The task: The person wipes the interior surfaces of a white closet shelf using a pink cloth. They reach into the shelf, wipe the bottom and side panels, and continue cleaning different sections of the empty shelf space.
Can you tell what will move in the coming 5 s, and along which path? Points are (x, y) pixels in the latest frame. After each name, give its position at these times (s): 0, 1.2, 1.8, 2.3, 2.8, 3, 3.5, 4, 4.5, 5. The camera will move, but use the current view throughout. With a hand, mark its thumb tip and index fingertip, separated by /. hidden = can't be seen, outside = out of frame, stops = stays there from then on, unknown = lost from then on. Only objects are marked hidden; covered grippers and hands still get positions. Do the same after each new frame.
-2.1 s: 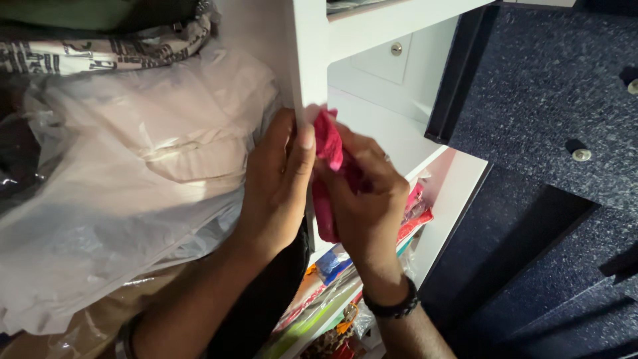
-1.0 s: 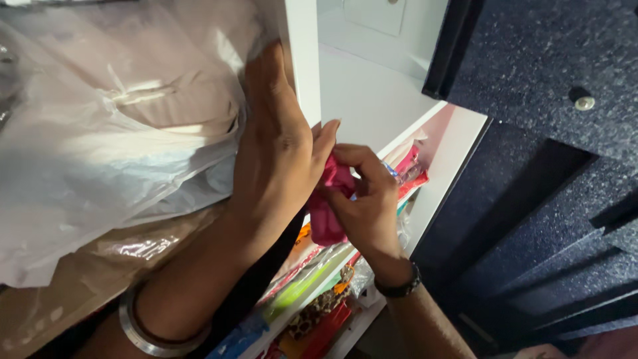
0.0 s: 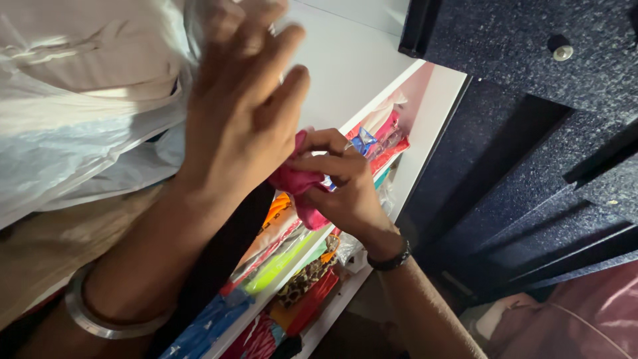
pink cloth with white dots: (299, 183) (325, 187) (341, 180) (341, 185) (337, 194) (331, 203) (325, 203) (322, 213) (326, 200) (363, 155)
left hand: (282, 82)/(288, 82) (320, 114)/(320, 118) (316, 153)/(307, 156) (317, 150)/(314, 150) (327, 145)/(324, 150) (325, 151)/(325, 155) (323, 151)/(322, 154) (328, 150)/(327, 151) (330, 148)/(326, 149) (356, 146)/(357, 131)
right hand: (299, 190)/(292, 168) (317, 185)/(321, 153) (329, 177)/(340, 137) (340, 180)/(336, 146) (343, 177)/(342, 146) (333, 191)/(336, 164) (333, 175)/(335, 148) (326, 187)/(321, 164) (333, 178)/(333, 154) (358, 157)/(362, 135)

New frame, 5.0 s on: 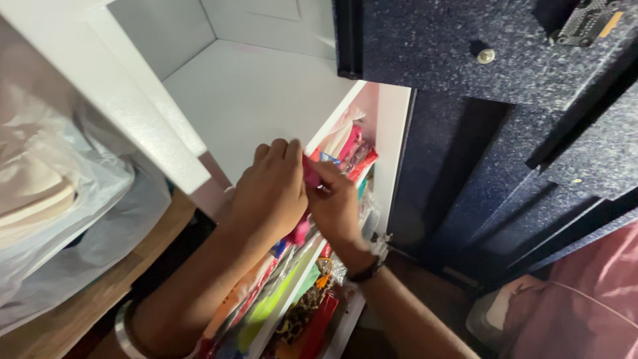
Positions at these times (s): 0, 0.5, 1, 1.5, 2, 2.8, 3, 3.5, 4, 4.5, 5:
pink cloth with white dots: (309, 182) (311, 165) (320, 150) (297, 218) (306, 210) (335, 132) (333, 109) (337, 155) (338, 119) (341, 113) (347, 117)
left hand: (296, 176)/(293, 162) (292, 177)/(288, 168) (302, 169)/(295, 157) (297, 167)/(288, 153) (303, 159)/(294, 145) (322, 154)/(312, 130) (322, 128)/(318, 123) (329, 122)/(324, 115) (327, 120)/(323, 111) (326, 125)/(323, 115) (330, 122)/(325, 116)
right hand: (304, 184)/(304, 161) (319, 155)/(319, 127) (321, 154)/(316, 127) (306, 187)/(298, 161) (315, 175)/(311, 146) (322, 161)/(321, 134) (335, 128)/(337, 98) (344, 147)/(346, 119) (341, 131)/(345, 103) (346, 120)/(349, 95) (351, 111)/(359, 86)

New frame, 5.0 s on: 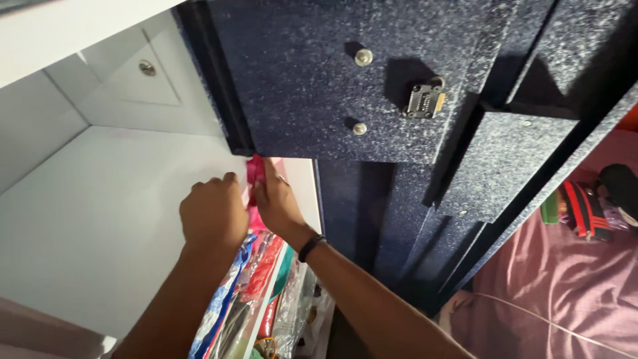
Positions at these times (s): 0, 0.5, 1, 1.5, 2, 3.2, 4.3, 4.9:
pink cloth with white dots: (255, 185) (250, 199) (248, 206) (249, 193) (250, 185) (171, 197) (165, 316) (171, 316)
left hand: (236, 197)/(230, 192) (238, 198)/(231, 191) (231, 204)/(226, 203) (231, 211)/(228, 207) (233, 212)/(229, 207) (161, 274)/(145, 257) (86, 326)/outside (79, 334)/outside
right hand: (257, 180)/(261, 153) (250, 212)/(253, 182) (249, 224)/(254, 193) (229, 230)/(230, 195) (227, 228)/(226, 192) (179, 212)/(155, 207) (97, 323)/(64, 328) (113, 302)/(97, 304)

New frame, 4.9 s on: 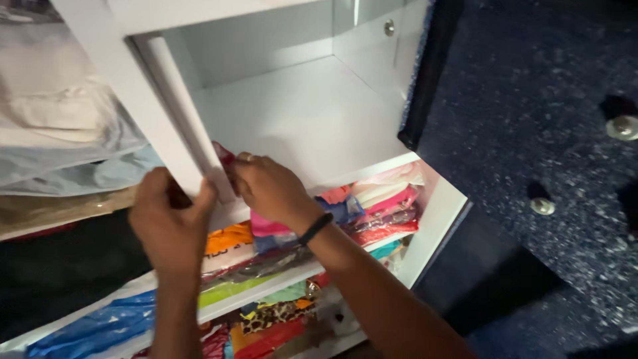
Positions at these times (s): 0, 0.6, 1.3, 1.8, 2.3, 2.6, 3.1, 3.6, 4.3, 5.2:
pink cloth with white dots: (259, 214) (244, 172) (254, 204) (245, 200) (276, 171) (294, 145) (295, 123) (315, 132) (321, 125) (317, 136)
left hand: (208, 178)/(185, 177) (216, 180)/(199, 173) (216, 184)/(190, 190) (207, 180)/(182, 193) (211, 189)/(173, 183) (281, 185)/(268, 162) (272, 153)/(262, 143) (283, 166)/(275, 154) (275, 165)/(273, 159) (283, 165)/(274, 156)
right hand: (241, 177)/(234, 171) (243, 180)/(238, 163) (229, 173)/(234, 170) (222, 166)/(220, 154) (259, 154)/(261, 117) (270, 149)/(267, 137) (274, 158)/(272, 128) (293, 165)/(287, 136) (300, 148)/(292, 125) (294, 165)/(292, 140)

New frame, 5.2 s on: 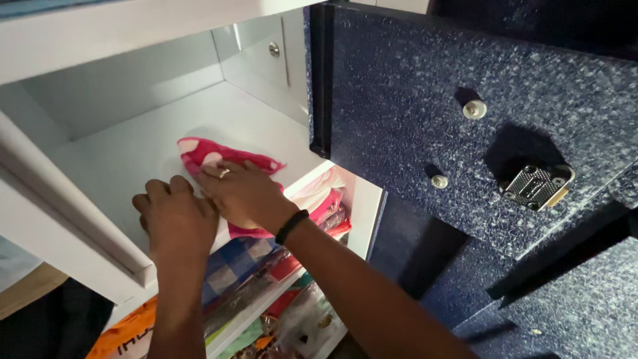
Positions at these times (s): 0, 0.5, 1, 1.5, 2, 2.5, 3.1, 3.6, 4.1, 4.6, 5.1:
pink cloth with white dots: (223, 162) (224, 159) (236, 146) (239, 143) (240, 142) (232, 148) (234, 142) (226, 148) (221, 152) (227, 148) (253, 132)
left hand: (193, 201)/(180, 194) (196, 199)/(181, 193) (196, 201)/(183, 190) (203, 195)/(185, 190) (205, 197)/(187, 191) (205, 194)/(187, 191) (203, 196)/(186, 191) (200, 198)/(185, 192) (198, 194)/(187, 192) (203, 198)/(186, 191) (212, 191)/(205, 183)
right hand: (206, 197)/(197, 172) (208, 193)/(199, 167) (213, 180)/(209, 159) (217, 175)/(214, 152) (218, 169)/(215, 149) (211, 188)/(208, 155) (212, 176)/(208, 151) (208, 185)/(202, 154) (208, 188)/(200, 161) (209, 186)/(204, 159) (229, 164)/(229, 138)

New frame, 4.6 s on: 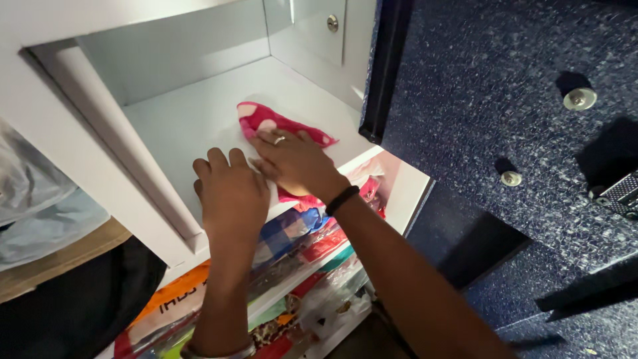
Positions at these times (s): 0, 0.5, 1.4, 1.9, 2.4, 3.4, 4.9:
pink cloth with white dots: (279, 128) (306, 114) (317, 103) (333, 98) (325, 94) (334, 103) (319, 106)
left hand: (255, 176)/(239, 167) (265, 170)/(258, 161) (278, 147)/(267, 145) (281, 152)/(267, 145) (306, 170)/(285, 152) (292, 203)/(286, 159) (298, 197)/(286, 160)
right hand: (259, 164)/(256, 137) (279, 144)/(281, 117) (290, 133)/(296, 101) (301, 121)/(324, 106) (300, 120)/(314, 106) (302, 130)/(319, 111) (294, 131)/(303, 110)

